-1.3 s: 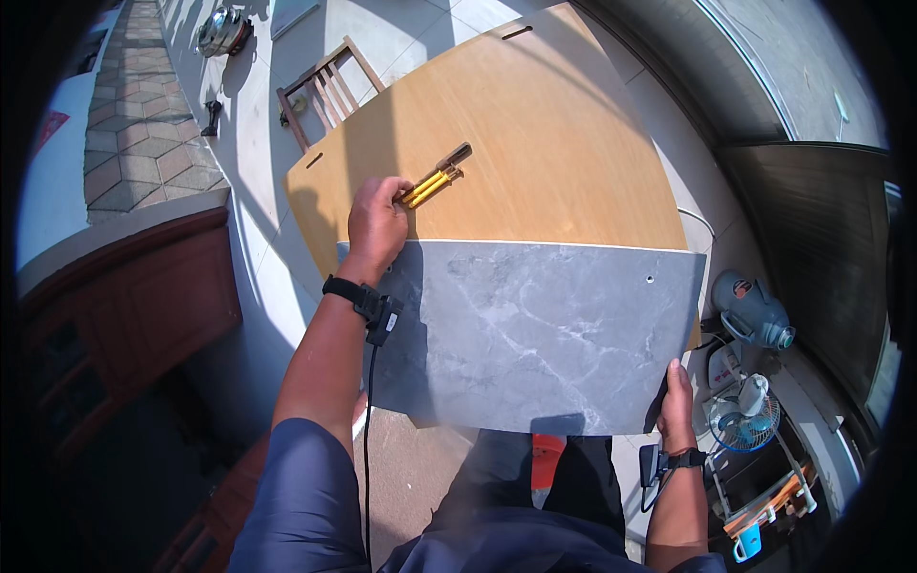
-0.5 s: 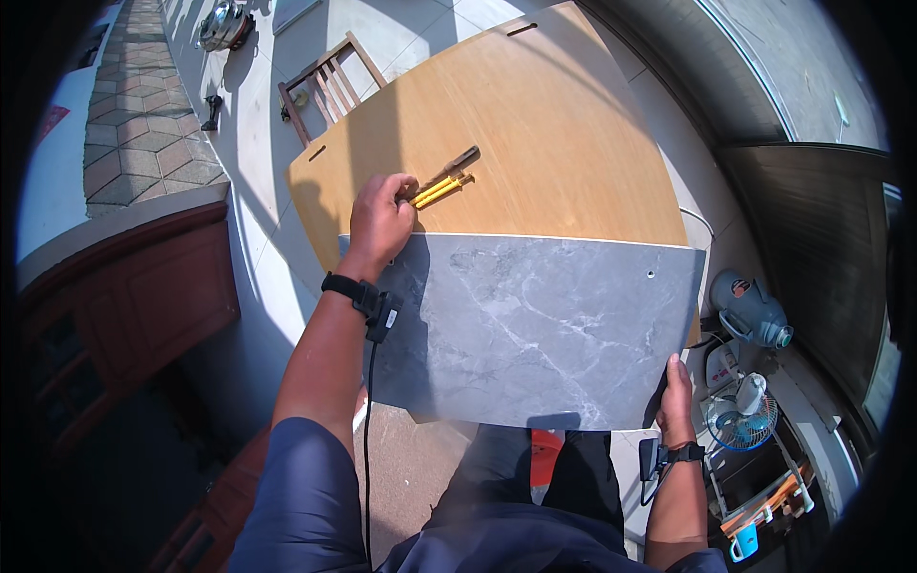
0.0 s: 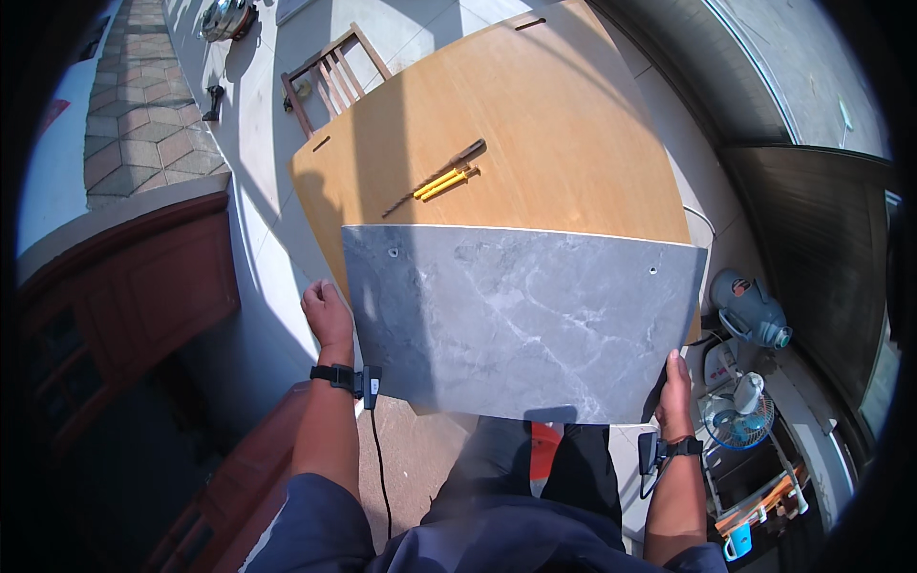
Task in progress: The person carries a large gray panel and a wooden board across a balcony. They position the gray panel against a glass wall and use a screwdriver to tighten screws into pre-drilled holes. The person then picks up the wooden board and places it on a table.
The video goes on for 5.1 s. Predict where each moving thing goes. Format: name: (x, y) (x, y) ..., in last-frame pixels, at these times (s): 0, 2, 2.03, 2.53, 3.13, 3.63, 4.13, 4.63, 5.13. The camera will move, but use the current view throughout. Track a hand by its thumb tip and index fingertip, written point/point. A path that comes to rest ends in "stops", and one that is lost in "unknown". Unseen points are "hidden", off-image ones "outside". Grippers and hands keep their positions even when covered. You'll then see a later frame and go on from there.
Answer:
gray marble-patterned panel: (524, 321) (630, 492) (629, 496) (624, 549) (637, 563) outside outside outside outside
left hand: (324, 282)/(320, 284) (744, 402)/(716, 383) (745, 412)/(719, 394) (736, 509)/(723, 500) (722, 536)/(715, 529) (715, 557)/(709, 552) (718, 564)/(713, 558) stops
right hand: (676, 350)/(660, 358) (549, 538)/(546, 525) (546, 538)/(544, 526) (525, 567)/(530, 557) outside/(555, 571) outside outside outside outside

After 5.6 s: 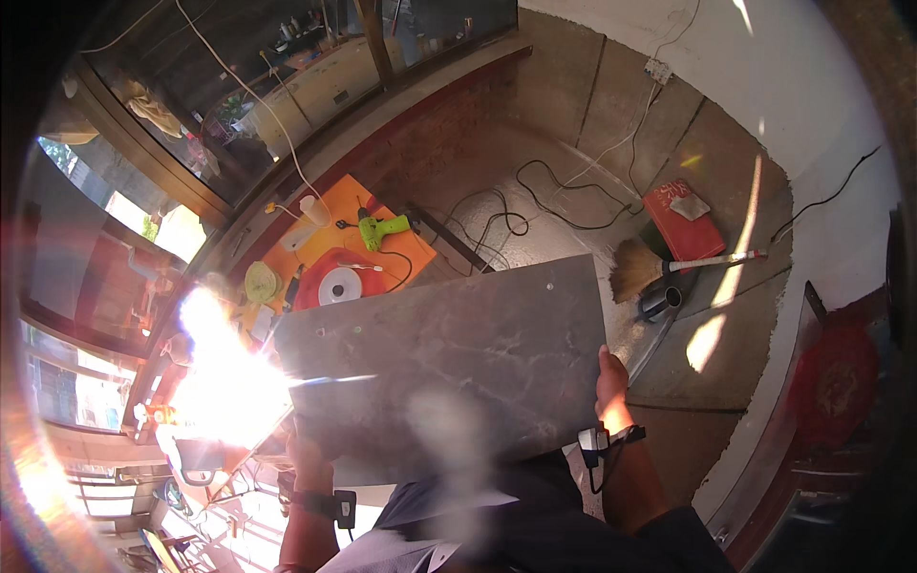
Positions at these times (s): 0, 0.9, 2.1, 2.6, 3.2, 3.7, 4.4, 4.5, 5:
gray marble-patterned panel: (450, 372) (497, 327) (374, 451) (288, 536) (229, 557) outside (218, 565) (217, 562) (206, 552)
left hand: (294, 417)/(310, 414) (374, 434)/(392, 433) (400, 555)/(410, 542) outside/(388, 572) outside outside outside outside outside
right hand: (604, 348)/(592, 356) (614, 243)/(607, 252) (392, 304)/(383, 306) (200, 526)/(202, 503) (158, 556)/(165, 553) (199, 571)/(200, 565) (208, 559)/(206, 551) (208, 557)/(207, 550) (201, 552)/(202, 546)

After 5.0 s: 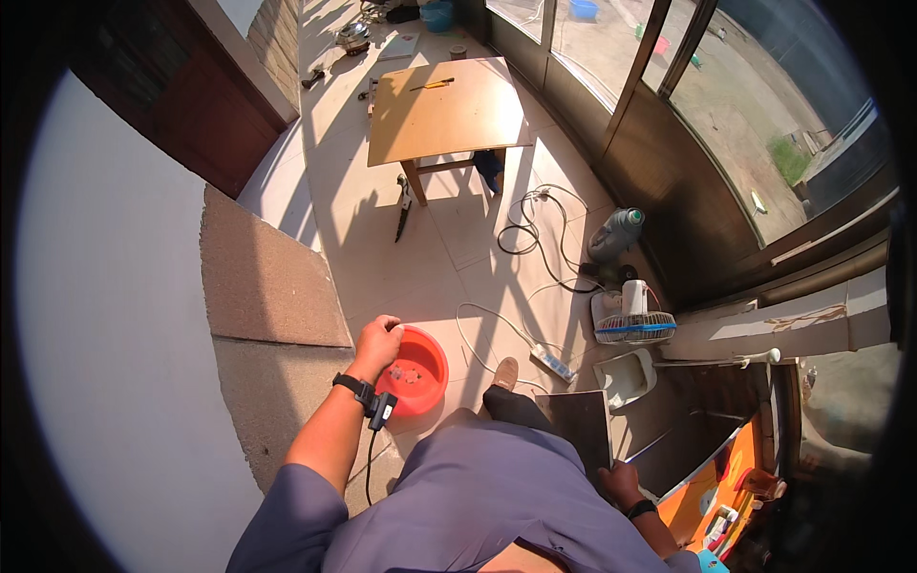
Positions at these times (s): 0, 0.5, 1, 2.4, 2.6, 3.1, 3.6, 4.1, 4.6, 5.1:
gray marble-patterned panel: (577, 427) (566, 329) (528, 246) (533, 277) (534, 264) (547, 335) (515, 471) (470, 541) outside outside
yellow wall anchor with screw: (436, 86) (436, 86) (436, 86) (442, 103) (447, 111) (519, 180) (593, 317) (628, 462) (634, 565) outside
yellow wall anchor with screw: (433, 85) (433, 85) (433, 85) (442, 103) (448, 110) (520, 179) (595, 316) (632, 459) (636, 564) outside
left hand: (401, 325)/(399, 322) (420, 146)/(415, 144) (430, 102)/(429, 94) (434, 110)/(432, 108) (444, 117)/(444, 116) (510, 180)/(512, 182) (583, 309)/(582, 307) (621, 454)/(623, 448) (632, 558)/(635, 552) outside
right hand: (601, 471)/(608, 469) (583, 376)/(589, 375) (547, 278)/(551, 279) (537, 303)/(541, 308) (528, 297)/(534, 307) (509, 360)/(504, 371) (482, 472)/(474, 474) (439, 547)/(430, 542) outside outside

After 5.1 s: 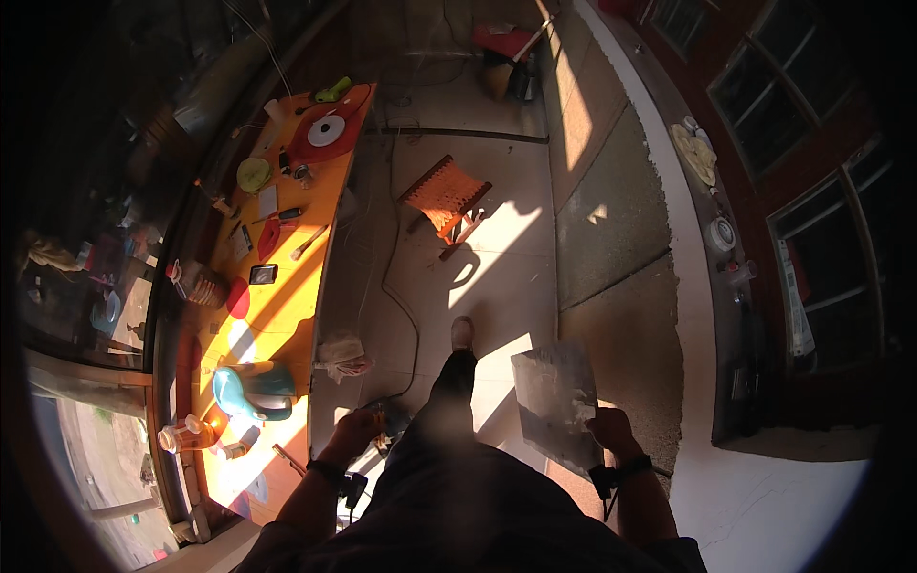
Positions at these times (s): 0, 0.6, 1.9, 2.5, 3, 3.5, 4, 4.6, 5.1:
gray marble-patterned panel: (556, 405) (564, 171) outside outside outside (353, 15) (347, 29) stops
yellow wall anchor with screw: (381, 423) (417, 213) (397, 37) (365, 56) (356, 57) (326, 54) stops
yellow wall anchor with screw: (378, 421) (413, 212) (396, 38) (365, 57) (357, 57) (326, 54) stops
left hand: (382, 428)/(375, 429) (420, 213)/(419, 217) (406, 35)/(404, 36) (370, 52)/(370, 55) (356, 55)/(360, 54) (325, 53)/(329, 55) stops
right hand: (587, 425)/(592, 425) (589, 170)/(597, 176) outside outside outside outside (366, 8)/(374, 9) stops

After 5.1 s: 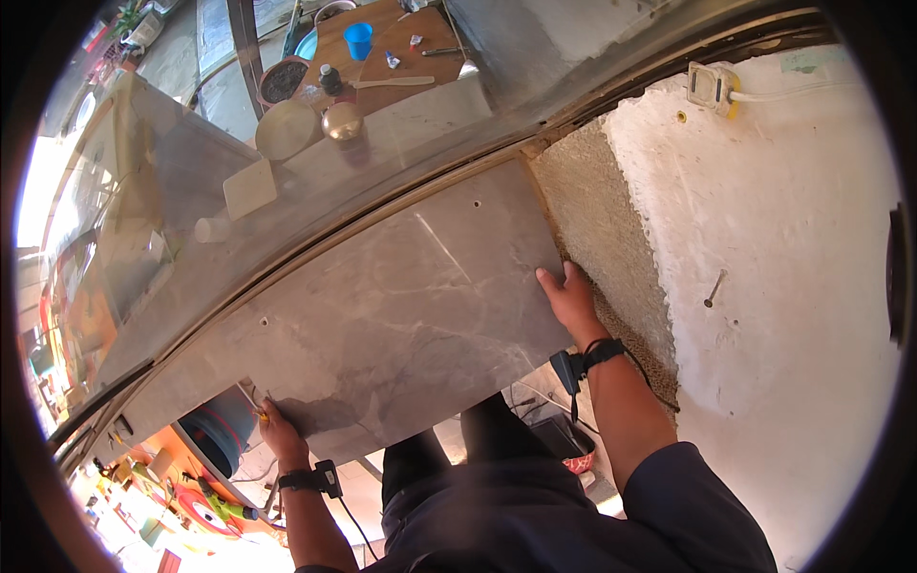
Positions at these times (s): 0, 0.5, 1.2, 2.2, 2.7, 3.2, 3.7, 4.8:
left hand: (263, 401)/(274, 397) (260, 403)/(269, 399) (263, 402)/(272, 397) (260, 399)/(274, 399) (264, 400)/(279, 399) (271, 396)/(288, 396) (280, 395)/(296, 395) (254, 398)/(261, 400)
right hand: (541, 275)/(563, 266) (563, 336)/(548, 335) (563, 333)/(551, 333) (562, 337)/(550, 332) (512, 357)/(494, 355) (527, 348)/(503, 347) (533, 342)/(504, 337) (536, 340)/(511, 335)

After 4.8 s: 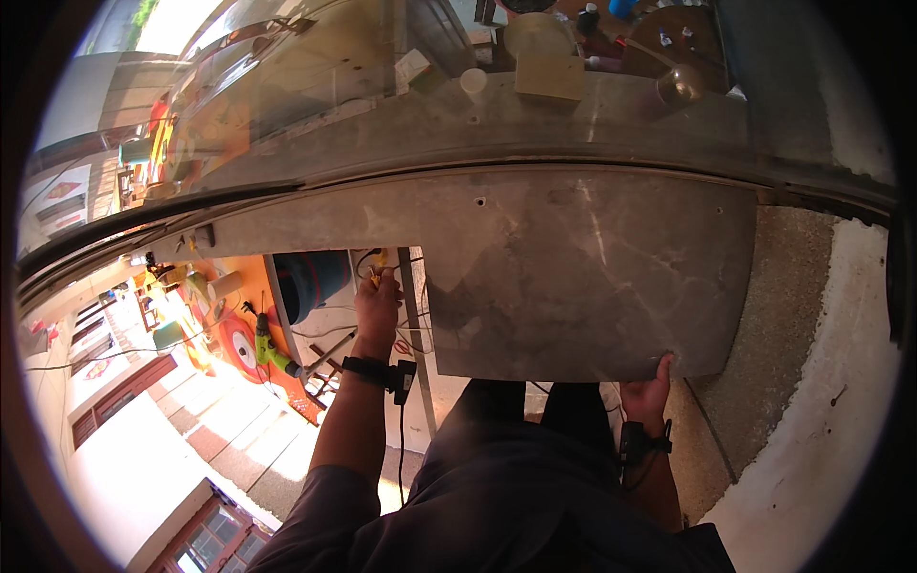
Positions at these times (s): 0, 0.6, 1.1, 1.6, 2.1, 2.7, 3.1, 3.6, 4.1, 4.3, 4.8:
gray marble-patterned panel: (587, 278) (585, 277) (582, 277) (607, 272) (620, 269) stops
yellow wall anchor with screw: (377, 276) (374, 236) (373, 198) (626, 223) (720, 199) (712, 206) (712, 205) (707, 205) (703, 203) (702, 202) (698, 198)
yellow wall anchor with screw: (374, 279) hidden hidden (384, 201) stops
left hand: (389, 270)/(394, 276) (379, 207)/(380, 194) (372, 204)/(369, 192) (622, 212)/(620, 195) (717, 196)/(724, 183) (710, 209)/(715, 204) (710, 210)/(716, 203) (704, 205)/(709, 207) (700, 202)/(704, 199) (699, 202)/(698, 198) (696, 198)/(696, 194)
right hand: (671, 354)/(651, 338) (672, 356)/(651, 340) (670, 356)/(648, 339) (657, 354)/(638, 341) (644, 352)/(630, 342) stops

